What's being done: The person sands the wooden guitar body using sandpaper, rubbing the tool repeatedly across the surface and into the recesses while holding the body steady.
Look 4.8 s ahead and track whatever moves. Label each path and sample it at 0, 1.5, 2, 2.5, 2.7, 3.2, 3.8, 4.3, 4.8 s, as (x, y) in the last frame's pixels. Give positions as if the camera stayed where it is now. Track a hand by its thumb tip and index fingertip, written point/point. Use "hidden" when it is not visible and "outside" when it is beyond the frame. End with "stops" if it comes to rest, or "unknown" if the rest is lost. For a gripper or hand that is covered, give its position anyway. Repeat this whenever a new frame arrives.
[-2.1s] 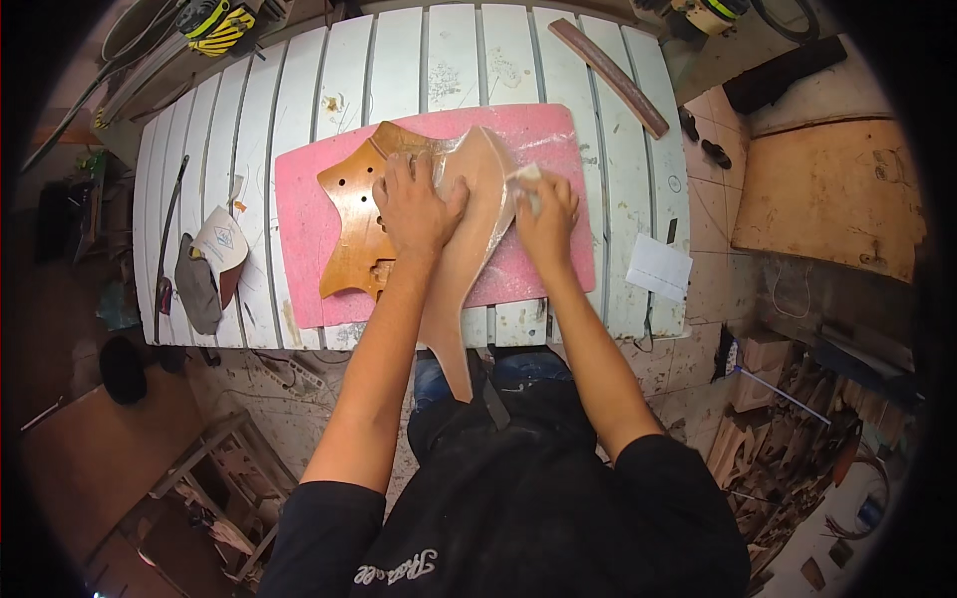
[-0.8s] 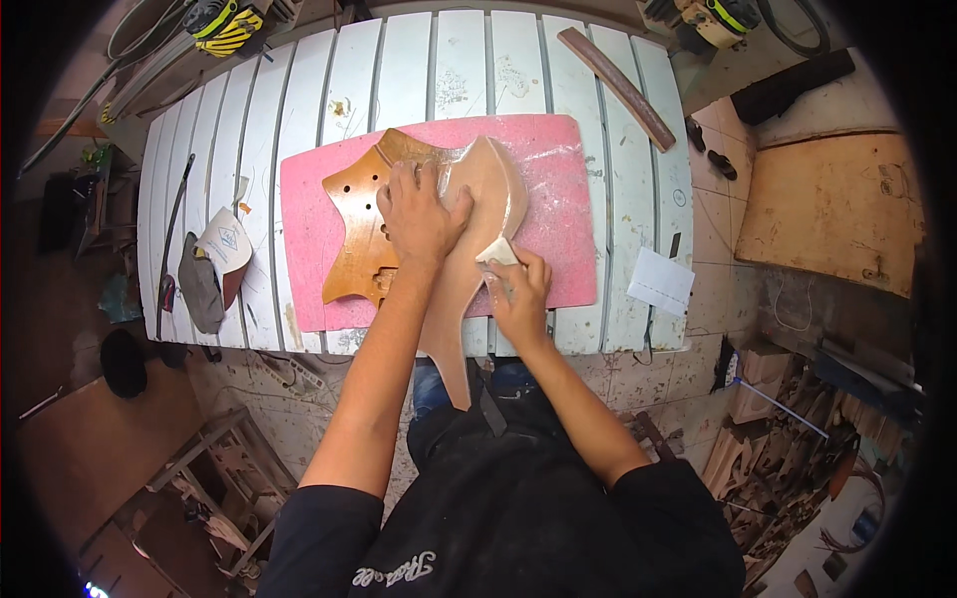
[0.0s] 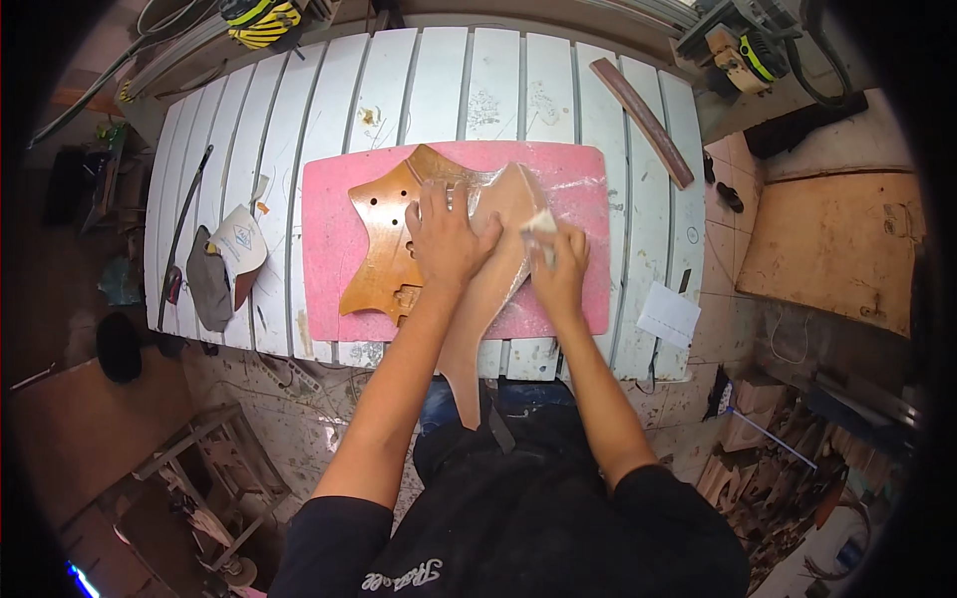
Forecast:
wooden guitar body: (446, 262) (449, 263) (452, 261) (448, 261) (449, 260) (447, 256) (443, 248) (445, 247) (427, 239)
folded sandpaper piece: (540, 226) (533, 249) (557, 193) (541, 203) (526, 253) (513, 286) (599, 270) stops
left hand: (492, 217)/(460, 186) (493, 215)/(461, 183) (495, 218)/(464, 186) (491, 215)/(460, 183) (493, 217)/(460, 184) (488, 211)/(458, 180) (541, 236)/(544, 192) (505, 368)/(514, 334) (410, 342)/(395, 298)
right hand: (531, 237)/(533, 222) (531, 261)/(527, 245) (542, 224)/(545, 214) (528, 238)/(529, 225) (517, 266)/(519, 253) (508, 295)/(510, 282) (584, 284)/(599, 271) stops

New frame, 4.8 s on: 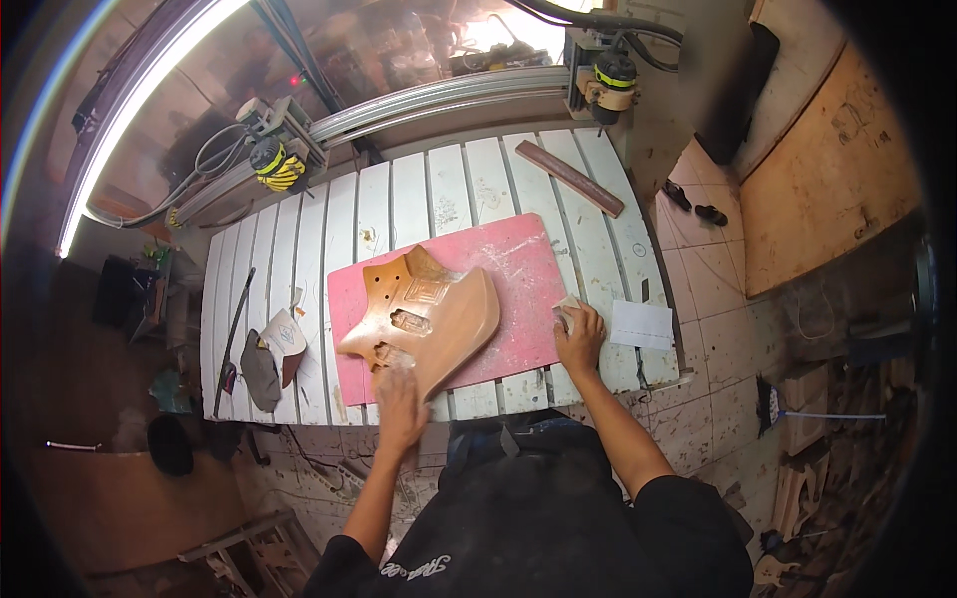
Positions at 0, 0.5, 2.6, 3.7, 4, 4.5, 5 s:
wooden guitar body: (426, 321) (408, 343) (412, 345) (438, 325) stops
folded sandpaper piece: (567, 308) (569, 308) (488, 309) (460, 351) (460, 331) (452, 352) (460, 302)
pink foam mat: (447, 306) (447, 306) (447, 306) (465, 317) stops
left hand: (426, 405)/(407, 370) (477, 370)/(439, 346) unknown
right hand: (558, 324)/(567, 308) (562, 322)/(573, 305) (487, 319)/(493, 307) (467, 363)/(457, 349) (467, 337)/(457, 326) (462, 351)/(455, 346) (465, 322)/(460, 316)

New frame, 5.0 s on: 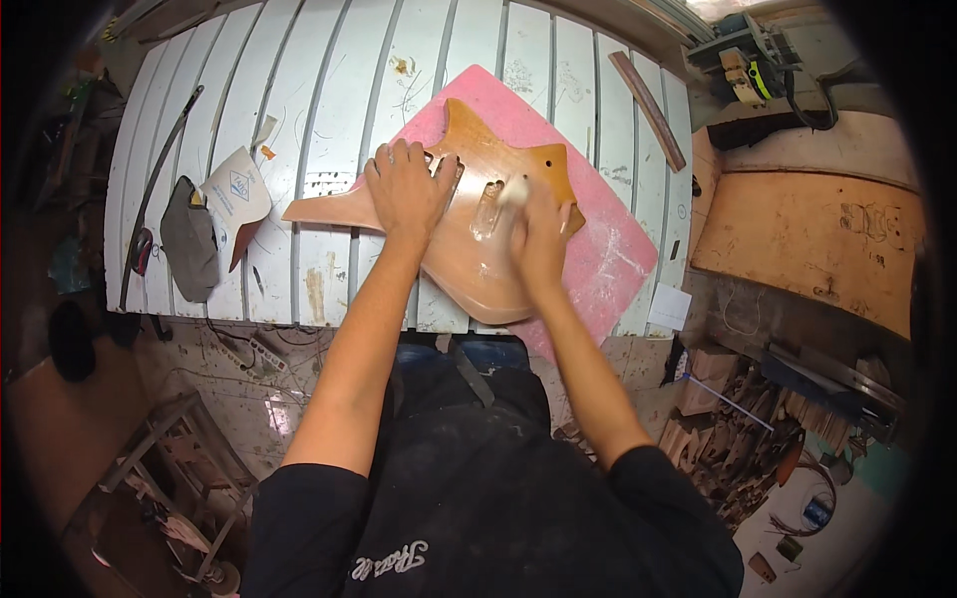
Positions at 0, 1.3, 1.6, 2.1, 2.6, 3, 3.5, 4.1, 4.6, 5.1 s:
folded sandpaper piece: (514, 193) (515, 175) (526, 156) (514, 180) (492, 251) (492, 249) (500, 214) (517, 175) (488, 258) (566, 178)
pink foam mat: (511, 208) (511, 208) (511, 208) (511, 208) (511, 208) (511, 208) (511, 208) (511, 208) (511, 208) (522, 192)
right hand: (513, 218)/(508, 209) (508, 211)/(498, 209) (520, 190)/(516, 183) (517, 208)/(510, 200) (505, 258)/(501, 245) (506, 255)/(497, 248) (514, 229)/(507, 214) (517, 210)/(508, 203) (503, 257)/(495, 248) (566, 197)/(576, 176)

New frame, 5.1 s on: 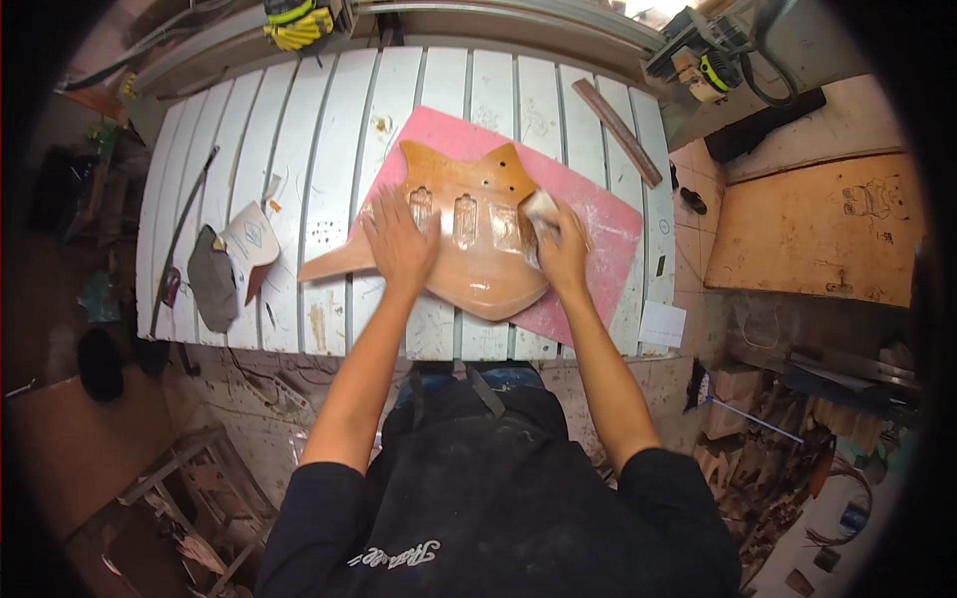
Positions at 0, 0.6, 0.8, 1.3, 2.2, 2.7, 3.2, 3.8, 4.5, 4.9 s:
wooden guitar body: (458, 233) (454, 233) (448, 233) (466, 255) (482, 264) stops
folded sandpaper piece: (538, 209) (609, 290) (611, 292) (565, 299) (476, 259) (472, 215) (472, 238) (480, 250) (482, 277) (479, 279)
left hand: (439, 216)/(393, 192) (475, 169)/(444, 132) (419, 173)/(382, 153) (430, 217)/(408, 217) (449, 224)/(436, 227) stops
right hand: (541, 227)/(547, 207) (601, 301)/(608, 292) (603, 302)/(609, 293) (566, 292)/(564, 285) (480, 274)/(476, 264) (475, 247)/(472, 237) (477, 265)/(470, 259) (487, 268)/(482, 259) (490, 283)/(482, 276) (485, 285)/(479, 277)

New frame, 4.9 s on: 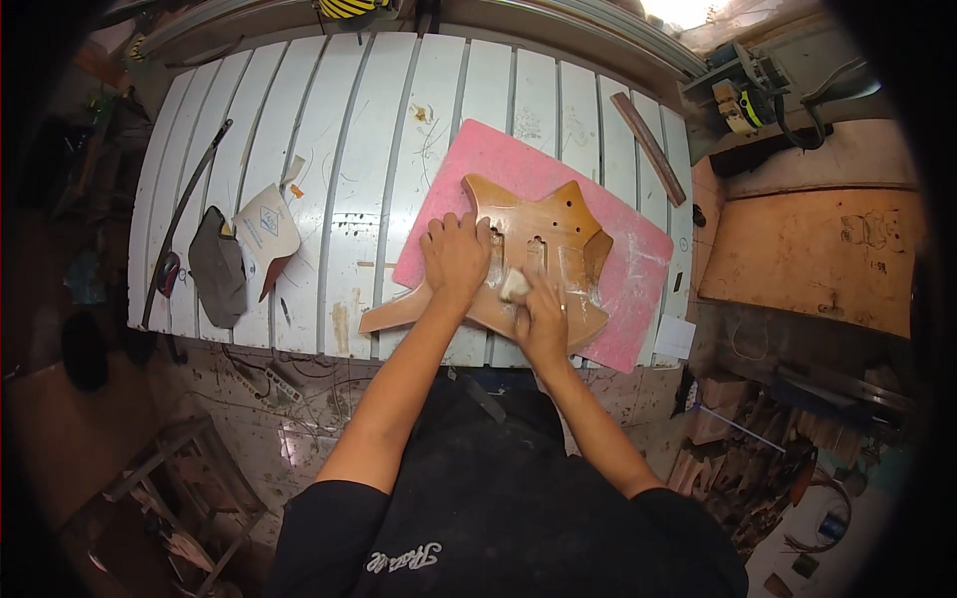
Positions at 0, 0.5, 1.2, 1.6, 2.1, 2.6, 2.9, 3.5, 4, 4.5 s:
folded sandpaper piece: (514, 286) (519, 226) (505, 281) (507, 279) (512, 223) (515, 214) (519, 220) (511, 282) (516, 276) (522, 221)
right hand: (521, 292)/(515, 283) (527, 253)/(521, 245) (512, 288)/(508, 277) (516, 288)/(510, 275) (518, 249)/(515, 236) (515, 246)/(514, 233) (520, 244)/(521, 233) (519, 287)/(517, 275) (522, 281)/(521, 271) (525, 243)/(526, 220)

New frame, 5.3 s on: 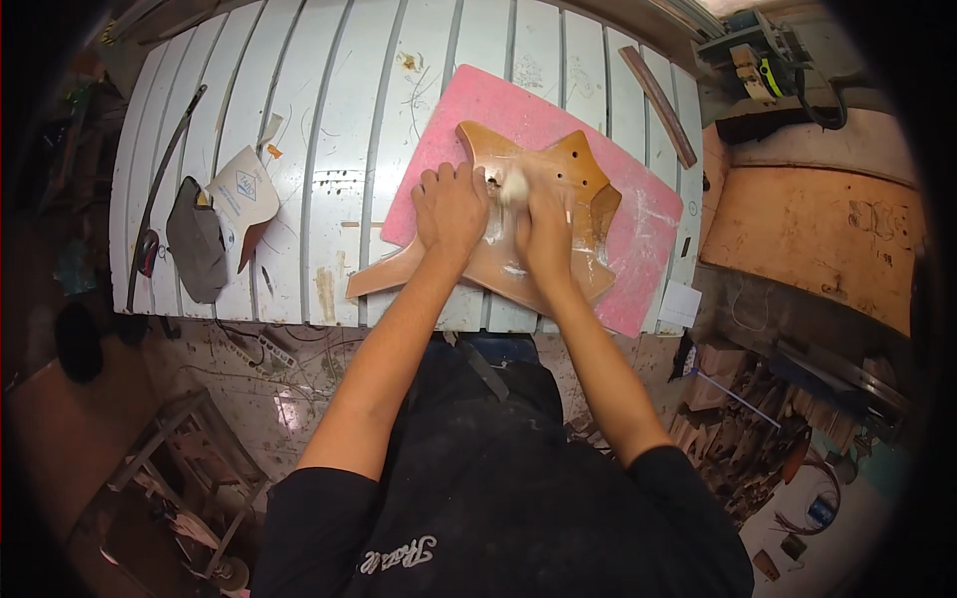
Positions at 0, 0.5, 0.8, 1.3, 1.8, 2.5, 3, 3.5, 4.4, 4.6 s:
folded sandpaper piece: (514, 188) (512, 153) (508, 199) (513, 151) (508, 190) (514, 157) (512, 160) (546, 114) (587, 242) (587, 244)
pink foam mat: (534, 196) (534, 196) (534, 196) (534, 196) (534, 196) (534, 196) (534, 196) (534, 196) (550, 205) (553, 207)
right hand: (520, 208)/(517, 190) (513, 186)/(514, 169) (517, 220)/(512, 207) (517, 182)/(516, 168) (515, 212)/(514, 199) (518, 192)/(518, 173) (518, 193)/(515, 176) (545, 136)/(548, 122) (575, 260)/(583, 251) (575, 262)/(584, 253)

